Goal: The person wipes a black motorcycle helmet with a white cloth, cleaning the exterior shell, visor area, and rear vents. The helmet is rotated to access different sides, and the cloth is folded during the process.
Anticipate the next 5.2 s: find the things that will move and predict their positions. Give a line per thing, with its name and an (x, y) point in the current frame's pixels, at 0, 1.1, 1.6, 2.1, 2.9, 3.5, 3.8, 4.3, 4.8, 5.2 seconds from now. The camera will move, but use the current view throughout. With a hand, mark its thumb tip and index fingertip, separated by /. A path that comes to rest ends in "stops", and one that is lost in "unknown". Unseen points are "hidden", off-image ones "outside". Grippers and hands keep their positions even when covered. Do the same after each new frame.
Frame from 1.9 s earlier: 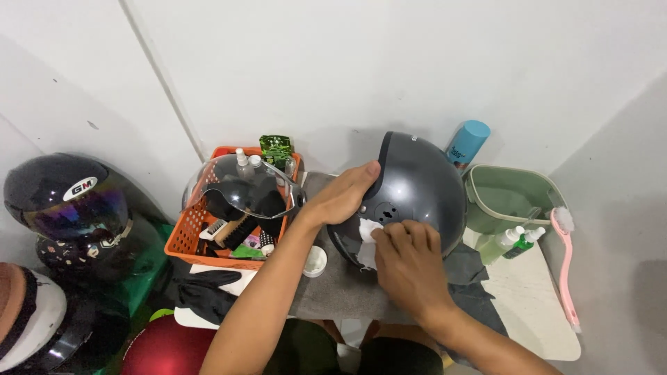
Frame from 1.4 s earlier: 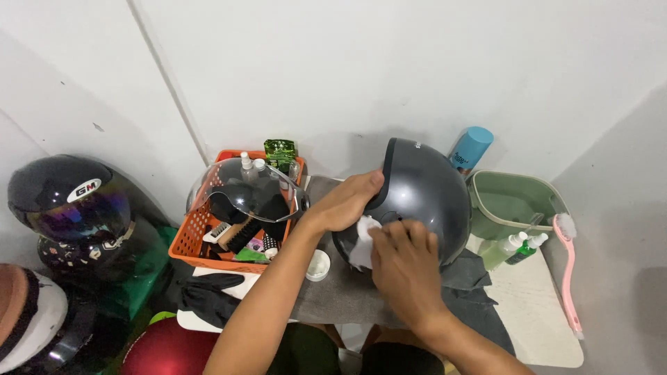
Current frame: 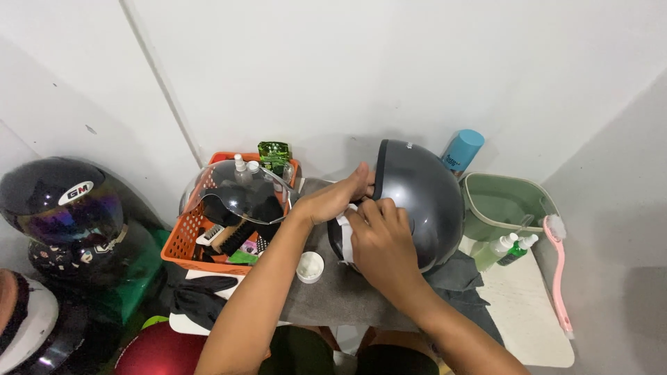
white cloth: (348, 233) (401, 260) (408, 260) (400, 253) (375, 242) (425, 255) (435, 245) (408, 222) (422, 195) (404, 174)
left hand: (371, 161)/(395, 187) (382, 179)/(387, 193) (368, 222)/(384, 203) (364, 233)/(379, 212) (365, 244)/(379, 219) (364, 241)/(375, 223) (372, 236)/(387, 206) (376, 233)/(385, 210) (384, 237)/(393, 212) (379, 232)/(387, 207)
right hand: (360, 225)/(349, 216) (406, 247)/(411, 246) (416, 244)/(413, 236) (417, 235)/(407, 229) (382, 234)/(375, 232) (432, 245)/(429, 237) (430, 241)/(429, 241) (401, 268)/(399, 225) (404, 238)/(414, 196) (407, 208)/(405, 168)

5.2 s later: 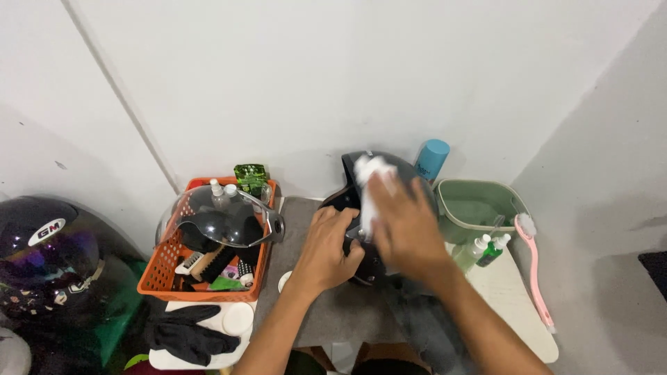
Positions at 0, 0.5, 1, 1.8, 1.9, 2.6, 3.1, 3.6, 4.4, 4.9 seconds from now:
white cloth: (371, 184) (366, 178) (384, 183) (386, 177) (384, 180) (383, 180) (387, 180) (383, 176) (392, 177) (391, 203)
left hand: (353, 242)/(359, 217) (353, 244)/(358, 225) (356, 247)/(361, 221) (355, 247)/(361, 221) (356, 247)/(361, 221) (355, 248)/(361, 221) (356, 247)/(362, 220) (354, 246)/(360, 220) (356, 244)/(361, 219) (353, 221)/(370, 222)
right hand: (377, 216)/(371, 178) (366, 214)/(362, 176) (377, 198)/(385, 188) (381, 188)/(381, 189) (377, 190)/(377, 193) (378, 189)/(378, 191) (382, 190)/(382, 191) (375, 188)/(376, 190) (383, 188)/(382, 190) (369, 245)/(370, 208)

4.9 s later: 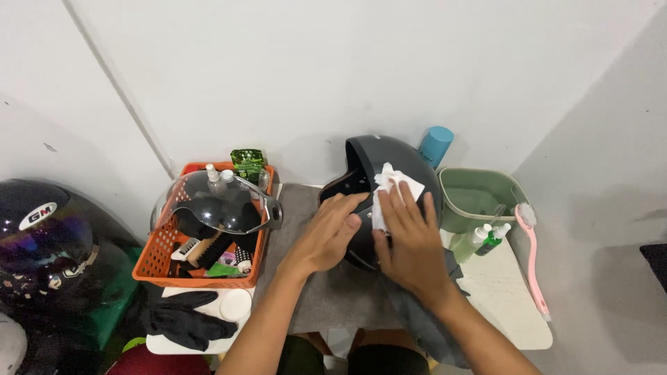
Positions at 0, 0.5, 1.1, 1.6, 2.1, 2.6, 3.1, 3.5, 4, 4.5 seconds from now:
dark gray motorcycle helmet: (386, 201) (384, 198) (388, 197) (387, 199) (382, 203) (384, 201) (411, 216) (401, 229) (399, 242) (391, 254)
white cloth: (394, 193) (413, 244) (379, 244) (408, 250) (434, 211) (472, 207) (493, 227) (476, 226) (455, 242) (438, 269)
left hand: (355, 211)/(371, 211) (374, 206)/(362, 216) (370, 201)/(353, 221) (369, 202)/(350, 224) (354, 208)/(355, 231) (317, 209)/(329, 236) (322, 213)/(344, 218) (340, 238)/(341, 222) (331, 215)/(324, 194) (372, 208)/(360, 174)
right hand: (371, 236)/(372, 197) (376, 275)/(404, 243) (364, 279)/(366, 254) (408, 265)/(407, 254) (419, 233)/(432, 200) (472, 260)/(470, 193) (527, 252)/(489, 197) (467, 267)/(481, 209) (421, 270)/(456, 225) (420, 315)/(433, 261)

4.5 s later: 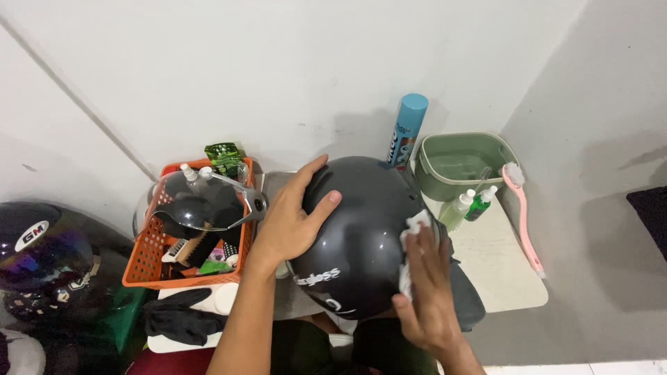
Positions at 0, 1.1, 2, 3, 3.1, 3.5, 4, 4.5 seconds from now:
dark gray motorcycle helmet: (364, 235) (365, 236) (359, 235) (360, 228) (361, 229) (360, 224) (362, 218) (357, 216)
white cloth: (414, 245) (425, 292) (401, 235) (391, 283) (392, 286) (397, 278) (380, 285) (390, 284)
left hand: (337, 192)/(326, 157) (360, 166)/(354, 150) (377, 167)/(365, 147) (371, 157)/(364, 144) (374, 156)/(366, 144) (368, 151)/(360, 142) (371, 147)/(360, 153) (358, 148)/(355, 157)
right hand: (399, 293)/(409, 238) (417, 305)/(423, 288) (408, 245)/(402, 227) (401, 293)/(381, 283) (402, 296)/(384, 288) (400, 278)/(395, 272) (381, 290)/(375, 293) (389, 284)/(389, 286)

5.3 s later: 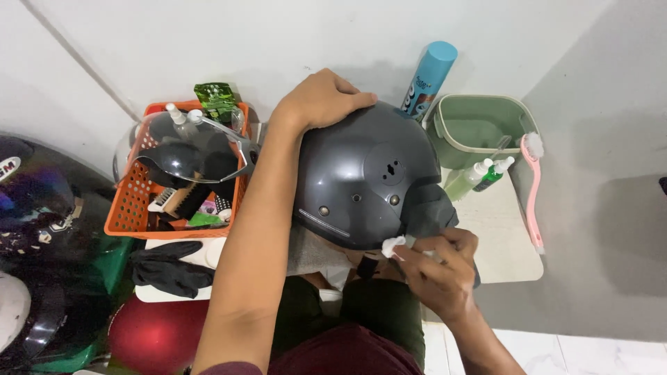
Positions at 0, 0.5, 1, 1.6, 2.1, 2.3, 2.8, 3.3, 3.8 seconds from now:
dark gray motorcycle helmet: (366, 175) (373, 177) (364, 178) (364, 181) (364, 187) (361, 190) (367, 197) stops
white cloth: (395, 248) (327, 244) (443, 238) (402, 246) (425, 212) (432, 216) (466, 225) (417, 229) (415, 207)
left hand: (375, 98)/(367, 111) (391, 101)/(380, 118) (377, 99)/(369, 108) (376, 100)/(372, 113) (377, 113)/(362, 100) (372, 115)/(359, 101) (384, 123)/(372, 107) (398, 129)/(382, 111) (398, 125)/(379, 110)
right hand: (399, 248)/(395, 253) (340, 243)/(331, 249) (461, 218)/(463, 218) (401, 247)/(403, 244) (430, 201)/(429, 203) (446, 200)/(444, 198) (475, 221)/(474, 220) (411, 230)/(401, 234) (404, 223)/(392, 226)

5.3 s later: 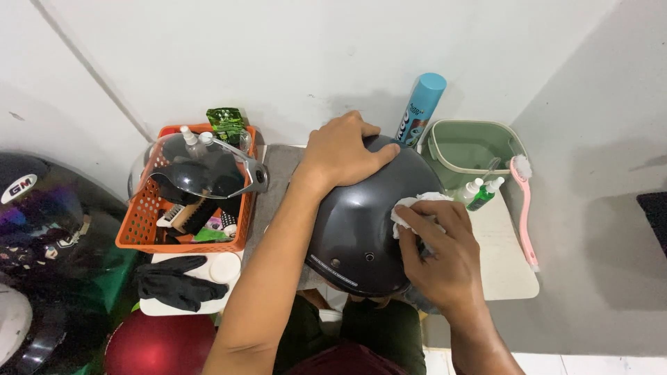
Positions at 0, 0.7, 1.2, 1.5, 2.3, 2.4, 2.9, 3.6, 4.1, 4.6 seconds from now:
dark gray motorcycle helmet: (374, 215) (374, 213) (376, 211) (375, 206) (366, 193) (367, 195) (370, 202) stops
white cloth: (414, 209) (408, 236) (417, 259) (427, 272) (445, 222) (447, 218) (445, 238) (430, 250) (439, 231) (422, 248)
left hand: (397, 145)/(379, 136) (397, 145)/(378, 135) (397, 142)/(382, 148) (393, 134)/(377, 134) (403, 153)/(379, 117) (404, 159)/(378, 121) (417, 160)/(384, 129) (415, 152)/(377, 128) (408, 149)/(368, 129) (407, 146)/(366, 130)
right hand: (406, 224)/(395, 212) (394, 255)/(382, 244) (411, 273)/(401, 260) (428, 278)/(427, 266) (450, 227)/(443, 216) (451, 222)/(445, 213) (452, 247)/(437, 235) (433, 252)/(422, 246) (434, 239)/(427, 235) (422, 245)/(414, 244)

